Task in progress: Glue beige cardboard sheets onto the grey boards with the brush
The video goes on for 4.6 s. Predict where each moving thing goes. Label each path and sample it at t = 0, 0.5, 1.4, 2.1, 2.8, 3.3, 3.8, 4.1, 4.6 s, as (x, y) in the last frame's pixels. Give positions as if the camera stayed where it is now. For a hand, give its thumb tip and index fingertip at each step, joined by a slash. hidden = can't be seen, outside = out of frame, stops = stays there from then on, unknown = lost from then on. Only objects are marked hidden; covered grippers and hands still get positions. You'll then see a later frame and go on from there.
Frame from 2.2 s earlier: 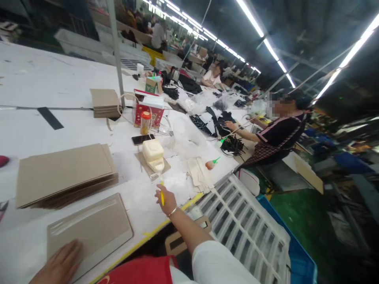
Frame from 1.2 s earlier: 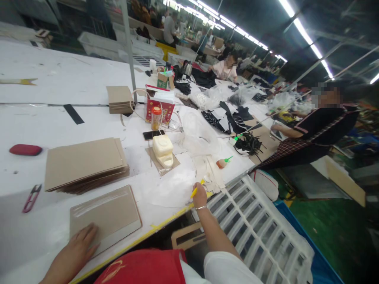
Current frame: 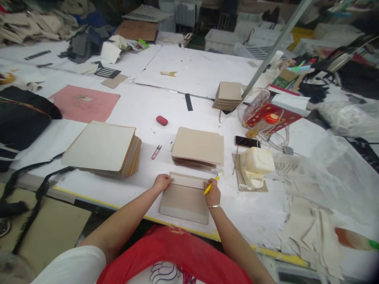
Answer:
yellow glue brush: (211, 185) (209, 182) (220, 195) (196, 205) (239, 216) outside (349, 274) stops
grey board: (101, 146) (101, 146) (101, 146) (170, 197) (180, 197) (185, 197) stops
bunch of cream fabric strips: hidden hidden hidden hidden hidden (330, 241) (324, 230) (323, 230) (316, 225)
left hand: (174, 180)/(171, 182) (174, 176)/(170, 180) (127, 182)/(116, 171) (177, 231)/(184, 226) unknown
right hand: (206, 183)/(208, 181) (204, 181)/(207, 179) (208, 196)/(213, 191) (189, 207)/(192, 202) (271, 236)/(269, 231) outside (339, 270)/(348, 269) stops

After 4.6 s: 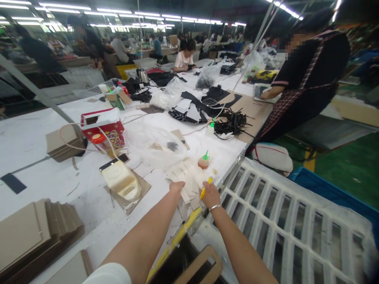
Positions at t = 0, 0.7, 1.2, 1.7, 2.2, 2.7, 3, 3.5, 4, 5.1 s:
yellow glue brush: (206, 187) (196, 191) (158, 197) (120, 203) (118, 207) outside outside (44, 280) outside outside
bunch of cream fabric strips: (181, 175) (126, 234) (124, 236) (128, 234) stops
beige cardboard sheet: (19, 233) (19, 233) (19, 233) (19, 233) (19, 233) (19, 233) (19, 233) (19, 233) (19, 233) outside
left hand: (185, 183)/(183, 183) (135, 240)/(130, 221) (130, 248)/(133, 228) outside outside outside outside outside outside outside
right hand: (202, 190)/(204, 185) (187, 195)/(191, 186) unknown

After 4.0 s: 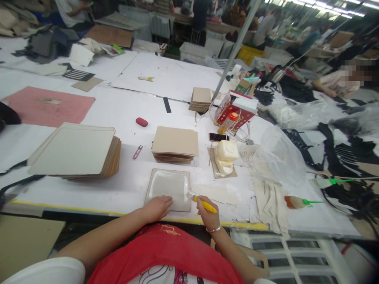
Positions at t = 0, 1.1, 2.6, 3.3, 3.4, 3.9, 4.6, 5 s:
yellow glue brush: (203, 204) (195, 153) (192, 184) (189, 185) (191, 184) (198, 183) (192, 189) (185, 194)
beige cardboard sheet: (175, 141) (165, 128) (169, 186) stops
left hand: (168, 210)/(173, 203) (153, 143)/(157, 140) (149, 189)/(147, 193) (151, 188)/(149, 189) (150, 190)/(147, 193) (147, 189)/(148, 188) (150, 193)/(149, 187) (151, 193)/(150, 187)
right hand: (200, 202)/(198, 200) (193, 151)/(192, 149) (188, 185)/(190, 183) (189, 186)/(189, 184) (189, 187)/(189, 183) (193, 183)/(195, 179) (187, 188)/(188, 183) (180, 195)/(182, 190)

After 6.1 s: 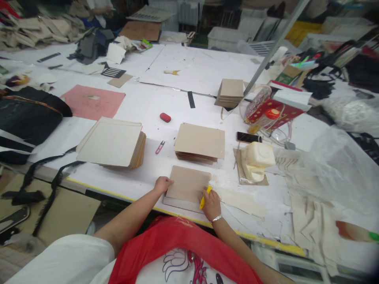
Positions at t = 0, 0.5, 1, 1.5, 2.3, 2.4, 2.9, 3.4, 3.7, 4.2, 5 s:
yellow glue brush: (205, 196) (205, 197) (205, 196) (205, 196) (200, 175) (216, 182) (229, 205) (235, 207) (230, 204) (218, 190) (210, 175)
cream fabric strip: hidden hidden hidden hidden hidden hidden (247, 206) (242, 205) (241, 205) (204, 189) (190, 172)
left hand: (173, 182)/(170, 185) (172, 181)/(169, 185) (173, 181)/(169, 185) (173, 183)/(171, 177) (181, 194)/(184, 185) (180, 195)/(183, 185) (182, 195)/(185, 188) (204, 198)/(205, 187) (220, 191)/(222, 189) (193, 185)/(194, 186) (175, 170)/(173, 167)
right hand: (201, 197)/(202, 192) (200, 197)/(202, 192) (200, 197)/(202, 192) (200, 197)/(202, 192) (197, 174)/(196, 174) (212, 179)/(210, 179) (230, 206)/(227, 201) (231, 206)/(230, 201) (227, 204)/(226, 198) (212, 191)/(214, 187) (205, 174)/(208, 171)

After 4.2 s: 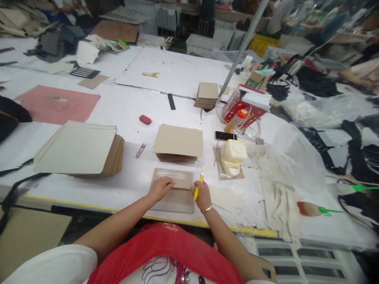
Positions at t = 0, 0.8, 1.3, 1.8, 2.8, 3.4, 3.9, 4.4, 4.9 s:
yellow glue brush: (198, 187) (191, 173) (191, 172) (187, 179) hidden (195, 193) (183, 160) (170, 125) (205, 131)
cream fabric strip: (184, 188) (171, 172) (170, 172) (173, 172) (167, 175) hidden hidden hidden hidden
grey board: (77, 148) (77, 148) (77, 148) (77, 148) (76, 148) (167, 193) (164, 198) stops
left hand: (173, 184)/(174, 185) (156, 171)/(154, 169) (156, 171)/(154, 169) (161, 180)/(167, 173) (91, 174)/(89, 160) (175, 216)/(180, 206) (169, 212)/(173, 200) (180, 162)/(183, 151) (180, 155)/(181, 148)
right hand: (193, 188)/(194, 184) (186, 173)/(189, 170) (186, 173)/(189, 169) (188, 180)/(186, 175) unknown

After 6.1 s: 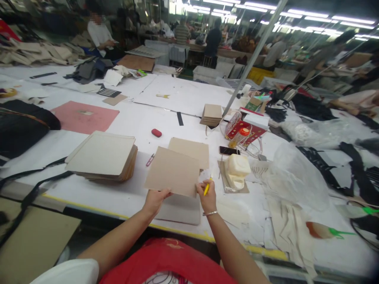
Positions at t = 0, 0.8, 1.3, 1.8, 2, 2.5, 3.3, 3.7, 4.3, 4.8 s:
yellow glue brush: (208, 186) (204, 201) (203, 202) (203, 202) (203, 201) (187, 195) (178, 182) (211, 191) (214, 215) (215, 222)
beige cardboard sheet: (173, 171) (178, 196) stops
left hand: (171, 189)/(170, 185) (158, 199)/(157, 205) (159, 200)/(157, 205) (158, 200)/(157, 204) (158, 201)/(156, 204) (163, 196)/(169, 191) (166, 201)/(170, 196) (168, 206)/(174, 198) (174, 211)/(180, 201) (189, 213)/(193, 207)
right hand: (198, 185)/(203, 183) (199, 201)/(201, 200) (199, 202)/(200, 201) (199, 202)/(200, 200) (198, 201)/(200, 199) (187, 198)/(183, 193) (178, 180)/(176, 179) (208, 186)/(206, 188) (214, 217)/(211, 212) (214, 223)/(210, 218)

